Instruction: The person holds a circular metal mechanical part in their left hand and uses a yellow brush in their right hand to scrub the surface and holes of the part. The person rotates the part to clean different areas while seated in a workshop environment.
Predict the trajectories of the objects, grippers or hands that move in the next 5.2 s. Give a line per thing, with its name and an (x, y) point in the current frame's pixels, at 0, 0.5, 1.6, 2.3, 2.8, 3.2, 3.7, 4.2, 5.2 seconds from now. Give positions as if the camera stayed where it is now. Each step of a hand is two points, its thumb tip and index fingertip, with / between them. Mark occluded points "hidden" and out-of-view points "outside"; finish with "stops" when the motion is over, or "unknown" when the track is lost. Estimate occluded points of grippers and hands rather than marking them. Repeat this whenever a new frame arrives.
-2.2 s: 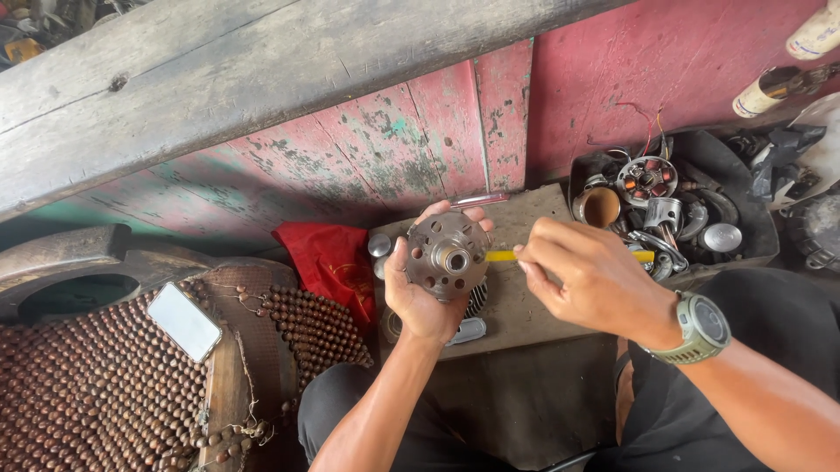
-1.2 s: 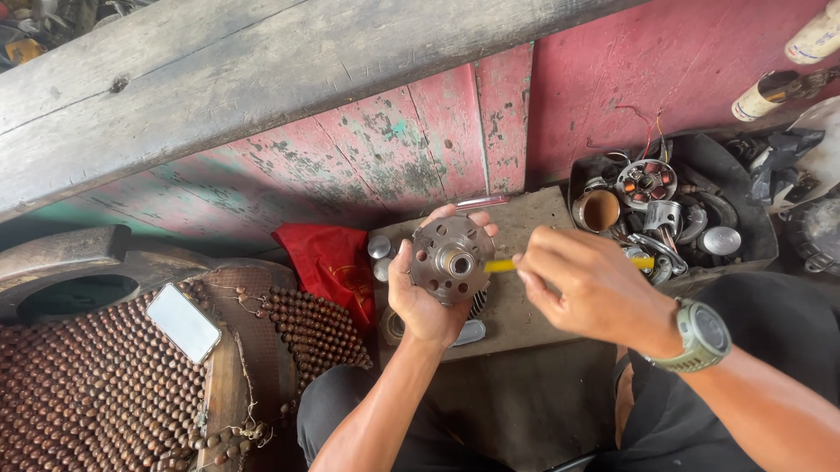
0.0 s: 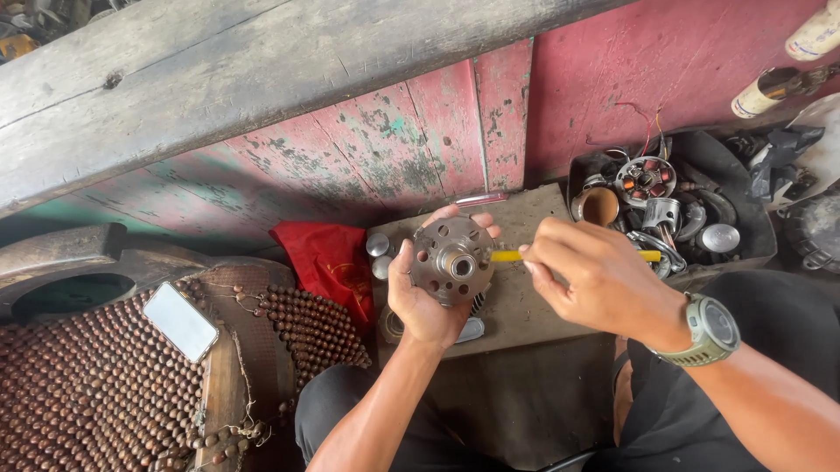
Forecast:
round metal plate with holes: (451, 260) (451, 260) (452, 262) (452, 262) (451, 261) (451, 260) (455, 262) (454, 260) (477, 259)
yellow wire brush: (568, 256) (555, 274) (566, 263) (567, 260) (559, 272) (558, 277) (569, 260) (562, 274) (578, 241)
left hand: (407, 246)/(453, 210) (406, 246)/(452, 209) (405, 247)/(453, 209) (406, 247)/(453, 209) (405, 246)/(453, 208) (404, 246)/(452, 207) (408, 248)/(456, 211) (407, 244)/(454, 206) (429, 253)/(479, 197)
right hand: (531, 258)/(546, 277) (519, 277)/(535, 293) (526, 268)/(542, 284) (527, 263)/(543, 279) (523, 277)/(534, 292) (520, 283)/(535, 296) (529, 264)/(546, 278) (524, 280)/(538, 292) (570, 247)/(567, 235)

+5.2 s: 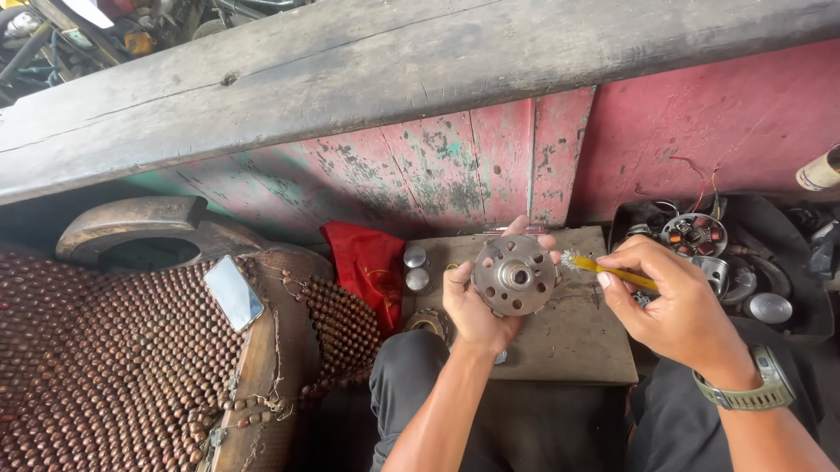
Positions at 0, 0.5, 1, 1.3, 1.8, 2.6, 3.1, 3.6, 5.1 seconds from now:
round metal plate with holes: (514, 274) (516, 270) (531, 263) (548, 268) (553, 265) (522, 282) (535, 274) (535, 275) (527, 278)
yellow wire brush: (614, 273) (622, 265) (622, 259) (625, 246) (628, 271) (608, 258) (580, 251) (590, 245) (625, 272)
left hand: (471, 261)/(525, 219) (454, 249)/(524, 215) (505, 270)/(522, 214) (592, 307)/(514, 221) (504, 260)/(509, 215) (512, 254)/(531, 261) (509, 251)/(524, 263) (508, 252)/(518, 260) (543, 256)/(543, 253)
right hand: (606, 278)/(604, 266) (613, 267)/(616, 258) (597, 269)/(599, 255) (604, 256)/(592, 251) (595, 253)/(588, 251) (600, 263)/(602, 243) (586, 260)/(576, 249) (597, 257)/(592, 241) (593, 262)/(586, 271)

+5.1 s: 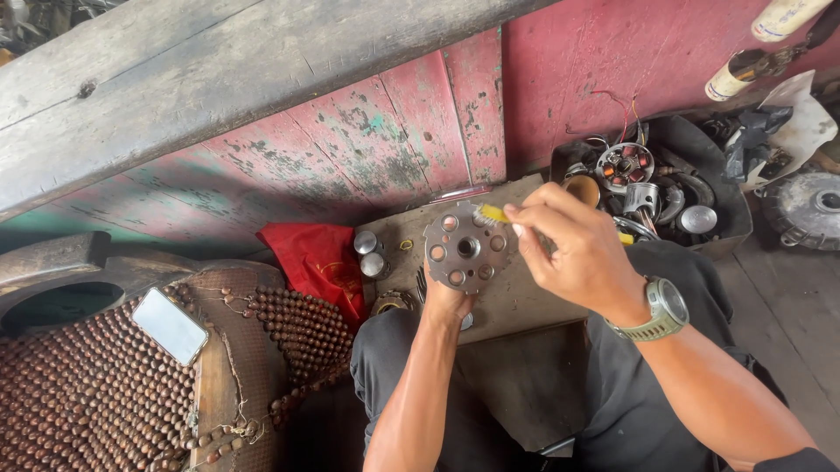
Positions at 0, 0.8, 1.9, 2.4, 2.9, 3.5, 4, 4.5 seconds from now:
round metal plate with holes: (467, 246) (471, 257) (485, 213) (484, 216) (483, 219) (487, 211) (497, 205) (495, 203)
yellow wire brush: (551, 224) (534, 210) (561, 224) (574, 222) (579, 237) (578, 242) (586, 209) (583, 210)
left hand: (478, 221)/(478, 218) (473, 216)/(489, 221) (444, 222)/(453, 224) (443, 221)/(444, 225) (443, 218)/(445, 223) (458, 214)/(453, 217) (470, 216)/(469, 213) (462, 218)/(460, 213)
right hand: (520, 220)/(514, 231) (513, 231)/(503, 214) (526, 207)/(524, 207) (528, 206)/(525, 206) (527, 215)/(527, 216) (531, 212)/(528, 213) (539, 197)/(538, 198) (539, 197)/(535, 197)

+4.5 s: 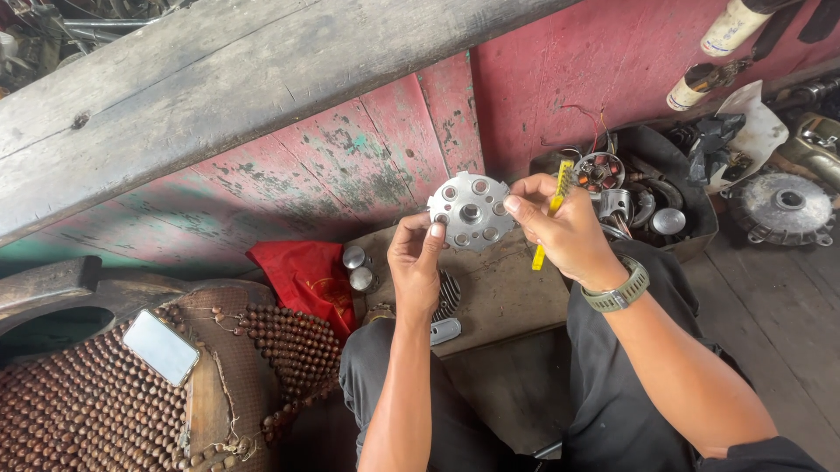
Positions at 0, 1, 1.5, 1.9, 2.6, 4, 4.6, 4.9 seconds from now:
round metal plate with holes: (471, 211) (469, 224) (470, 227) (467, 241) stops
yellow wire brush: (551, 214) (545, 218) (547, 217) (535, 208) (517, 224) (505, 246) (519, 228) (524, 220)
left hand: (441, 226)/(439, 222) (419, 225)/(443, 216) (435, 217)/(467, 211) (462, 236)/(461, 235) (458, 227)/(462, 218) (452, 227)/(459, 228) stops
right hand: (510, 204)/(507, 204) (505, 206)/(501, 206) (506, 208)/(499, 206) (497, 212)/(494, 200) (493, 225)/(487, 208) (472, 250)/(475, 257) (491, 230)/(497, 238) (495, 224)/(500, 229)

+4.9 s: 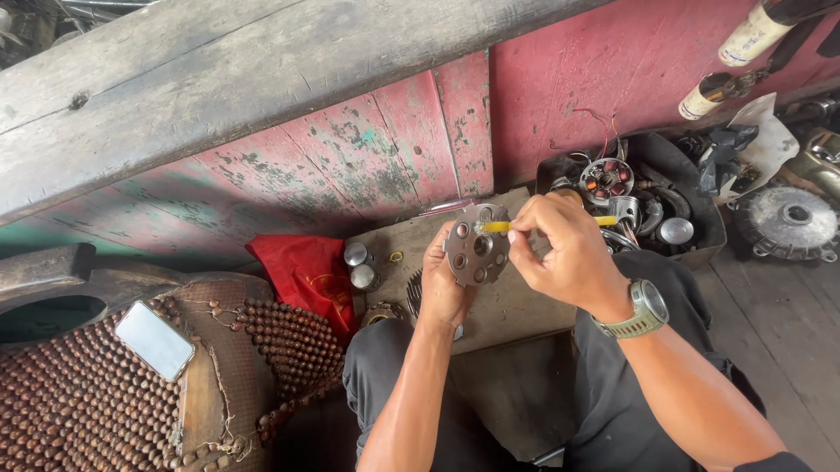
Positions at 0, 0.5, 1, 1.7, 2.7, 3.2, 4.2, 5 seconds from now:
yellow wire brush: (545, 224) (539, 230) (551, 217) (551, 224) (555, 224) (558, 219) (560, 217) (552, 228)
left hand: (469, 232)/(476, 228) (470, 231)/(479, 234) (468, 230)/(481, 237) (473, 231)/(484, 237) stops
right hand: (513, 228)/(519, 233) (501, 234)/(509, 235) (504, 226)/(526, 220) (499, 236)/(521, 232) (498, 241)/(525, 237) (502, 233)/(529, 229) (503, 234)/(529, 228) (495, 245)/(519, 239)

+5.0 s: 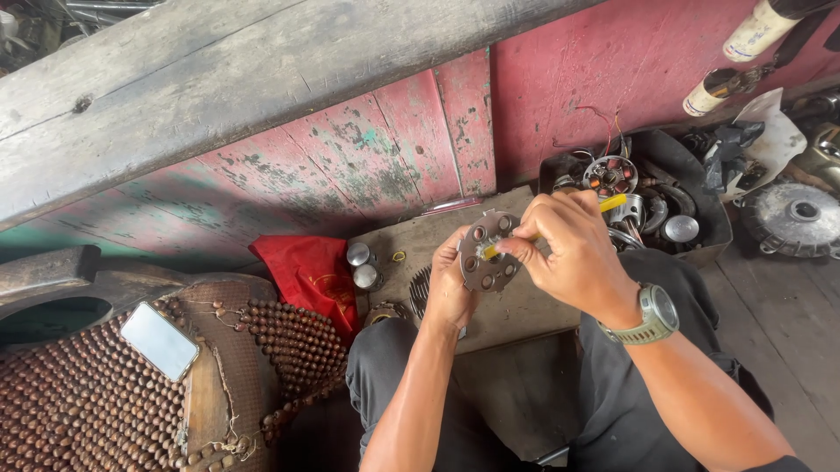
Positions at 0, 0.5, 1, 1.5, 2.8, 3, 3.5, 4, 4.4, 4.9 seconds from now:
round metal plate with holes: (490, 250) (489, 251) (487, 252) (489, 251) (412, 354) (403, 370) (407, 383) (419, 370) (422, 358) (398, 353)
yellow wire brush: (554, 227) (560, 218) (550, 229) (556, 221) (458, 316) (448, 326) (454, 333) (464, 323) (473, 308) (448, 317)
left hand: (479, 230)/(491, 237) (475, 232)/(487, 241) (475, 227)/(488, 236) (474, 232)/(486, 241) (392, 341)/(415, 338) (381, 357)/(406, 359) (385, 369)/(409, 377) (399, 360)/(422, 354) (406, 354)/(423, 336) (383, 354)/(391, 329)
right hand: (497, 244)/(521, 238) (506, 233)/(531, 227) (495, 246)/(519, 238) (503, 236)/(528, 229) (433, 332)/(450, 320) (424, 342)/(440, 332) (428, 349)/(443, 338) (435, 342)/(452, 330) (446, 316)/(458, 315) (435, 327)/(430, 319)

